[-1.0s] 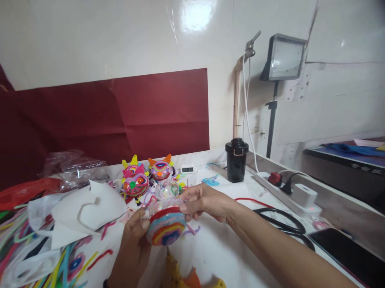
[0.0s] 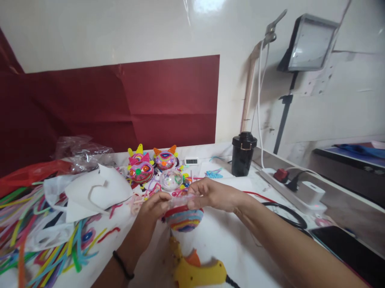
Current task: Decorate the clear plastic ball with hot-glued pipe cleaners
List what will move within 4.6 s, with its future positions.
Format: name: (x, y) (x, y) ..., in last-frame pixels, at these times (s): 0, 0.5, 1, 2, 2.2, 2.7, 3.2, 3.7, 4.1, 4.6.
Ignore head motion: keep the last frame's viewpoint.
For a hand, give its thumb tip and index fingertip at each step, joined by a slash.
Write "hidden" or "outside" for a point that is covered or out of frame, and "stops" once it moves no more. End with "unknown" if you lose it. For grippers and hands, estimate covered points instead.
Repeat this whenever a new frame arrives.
clear plastic ball with rainbow pipe cleaner rings: (182, 213) (184, 224) (186, 223) (180, 216) (180, 216) (179, 218) (179, 221) (175, 220) (175, 217) (177, 217)
left hand: (171, 202)/(173, 203) (185, 218)/(182, 224) (186, 218)/(182, 220) (180, 210)/(178, 214) (181, 211)/(179, 213) (181, 213)/(179, 217) (180, 212)/(177, 217) (176, 208)/(172, 209) (176, 207)/(168, 209) (177, 211)/(167, 216)
right hand: (187, 211)/(195, 206) (180, 221)/(189, 218) (184, 215)/(186, 214) (189, 209)/(192, 212) (192, 208)/(191, 214) (196, 210)/(193, 214) (187, 209)/(188, 218) (181, 209)/(184, 213) (186, 205)/(184, 209) (184, 206)/(186, 209)

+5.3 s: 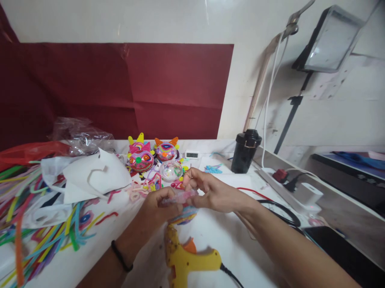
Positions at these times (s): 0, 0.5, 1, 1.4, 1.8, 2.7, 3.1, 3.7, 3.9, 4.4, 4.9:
clear plastic ball with rainbow pipe cleaner rings: (182, 207) (181, 201) (178, 201) (178, 200) (178, 201) (171, 190) (170, 190) (174, 190) stops
yellow hot glue gun: (183, 258) (183, 258) (183, 258) (183, 258) (183, 258) (180, 257) (207, 216) (203, 209) (204, 210) (203, 213) (202, 213)
left hand: (186, 205)/(174, 208) (182, 196)/(177, 200) (179, 197)/(174, 201) (180, 198)/(176, 201) (175, 195)/(171, 200) (167, 182)/(168, 184) (164, 180)/(166, 184) (167, 184)/(169, 187) (169, 185)/(171, 186) (169, 186)/(170, 190) (168, 184)/(171, 186)
right hand: (191, 206)/(186, 190) (191, 187)/(188, 188) (186, 198)/(187, 202) (187, 198)/(187, 202) (185, 193)/(187, 195) (194, 280)/(184, 260) (218, 234)/(206, 218) (214, 228)/(201, 210) (214, 229)/(201, 211) (216, 232)/(201, 214) (214, 233)/(203, 216)

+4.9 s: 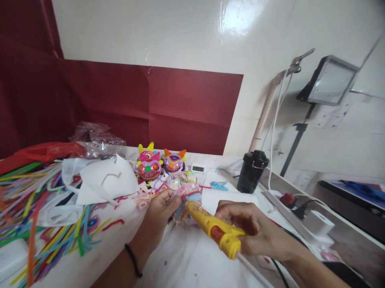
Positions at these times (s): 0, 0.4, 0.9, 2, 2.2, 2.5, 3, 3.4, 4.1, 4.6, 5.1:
clear plastic ball with rainbow pipe cleaner rings: (186, 202) (186, 201) (185, 202) (186, 204) (186, 204) (186, 205) (185, 206) (186, 207) (186, 208) (182, 206) (176, 203)
yellow hot glue gun: (217, 229) (221, 223) (224, 216) (226, 212) (226, 211) (226, 212) (225, 214) (228, 211) (225, 217) (227, 252) (189, 277)
left hand: (182, 196)/(183, 198) (182, 195)/(183, 198) (181, 196)/(180, 202) (183, 198)/(181, 203) (183, 198)/(181, 204) (183, 197)/(179, 205) (182, 198)/(178, 204) (183, 199)/(179, 205) (183, 201)/(178, 206) (180, 199)/(174, 203) (174, 195)/(170, 199)
right hand: (229, 251)/(217, 232) (230, 243)/(221, 228) (237, 231)/(227, 226) (245, 232)/(228, 223) (245, 231)/(229, 222) (244, 232)/(228, 222) (242, 233)/(227, 224) (246, 232)/(232, 225) (242, 233)/(230, 225) (249, 273)/(232, 244) outside/(205, 282)

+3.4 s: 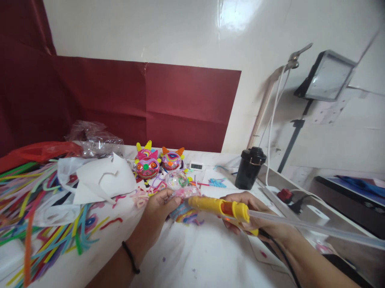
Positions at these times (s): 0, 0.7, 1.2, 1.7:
clear plastic ball with rainbow pipe cleaner rings: (183, 205) (183, 206) (179, 204) (174, 201)
yellow hot glue gun: (224, 208) (221, 213) (223, 247) (187, 273)
left hand: (180, 197)/(177, 203) (180, 199)/(175, 203) (177, 196)/(172, 201) (172, 193)/(167, 197)
right hand: (242, 228)/(229, 221) (238, 229)/(227, 221) (244, 268)/(228, 240) outside/(202, 277)

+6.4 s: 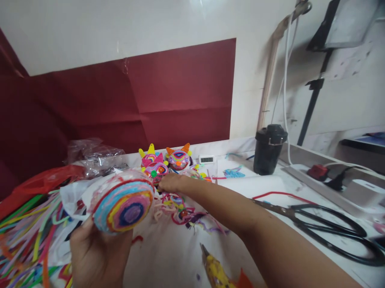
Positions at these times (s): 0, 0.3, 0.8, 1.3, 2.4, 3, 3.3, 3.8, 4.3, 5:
clear plastic ball with rainbow pipe cleaner rings: (123, 202) (124, 202) (149, 203) (185, 216) (200, 225) (199, 228) (198, 230) (199, 229) (198, 230) (196, 231)
light purple pipe cleaner: hidden hidden (186, 155) (221, 183) (214, 215) (214, 221) (214, 224) (215, 223) (214, 225) (210, 226)
left hand: (91, 207)/(98, 187) (98, 203)/(99, 186) (129, 200)/(136, 188) (174, 211)/(171, 213) (194, 217)/(190, 228) (194, 218)/(189, 230) (197, 221)/(192, 230) (199, 222)/(192, 231) (200, 225)/(187, 235) (193, 227)/(187, 233)
right hand: (161, 195)/(158, 191) (162, 188)/(160, 183) (183, 154)/(181, 158) (223, 164)/(225, 173) (205, 211)/(208, 210) (210, 227)/(208, 219) (210, 229)/(211, 231) (208, 223)/(208, 227) (210, 225)/(206, 229) (198, 229)/(206, 226)

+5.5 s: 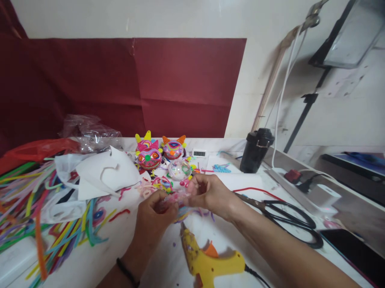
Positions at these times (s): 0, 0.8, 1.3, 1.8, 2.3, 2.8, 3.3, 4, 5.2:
clear plastic ball with rainbow pipe cleaner rings: (179, 206) (181, 207) (181, 207) (180, 208) (180, 203) (174, 195) (167, 188) (168, 184) (171, 182)
yellow hot glue gun: (203, 261) (203, 261) (203, 261) (203, 261) (203, 261) (203, 261) (199, 260) (197, 227) (192, 232)
light purple pipe cleaner: (194, 205) (197, 200) (197, 196) (196, 196) (194, 185) (199, 204) (197, 219) stops
left hand: (177, 205)/(171, 207) (180, 200)/(172, 206) (180, 199)/(172, 206) (180, 198)/(173, 206) (178, 195)/(175, 200) (169, 188)/(170, 193) (163, 186)/(162, 189) (165, 187)/(164, 185) (168, 190)/(165, 191)
right hand: (180, 205)/(191, 194) (183, 203)/(186, 188) (185, 197)/(186, 187) (185, 203)/(188, 190) (188, 190)/(189, 181) (199, 203)/(196, 206) (216, 274)/(204, 258) (210, 245)/(197, 230) (209, 250)/(200, 241)

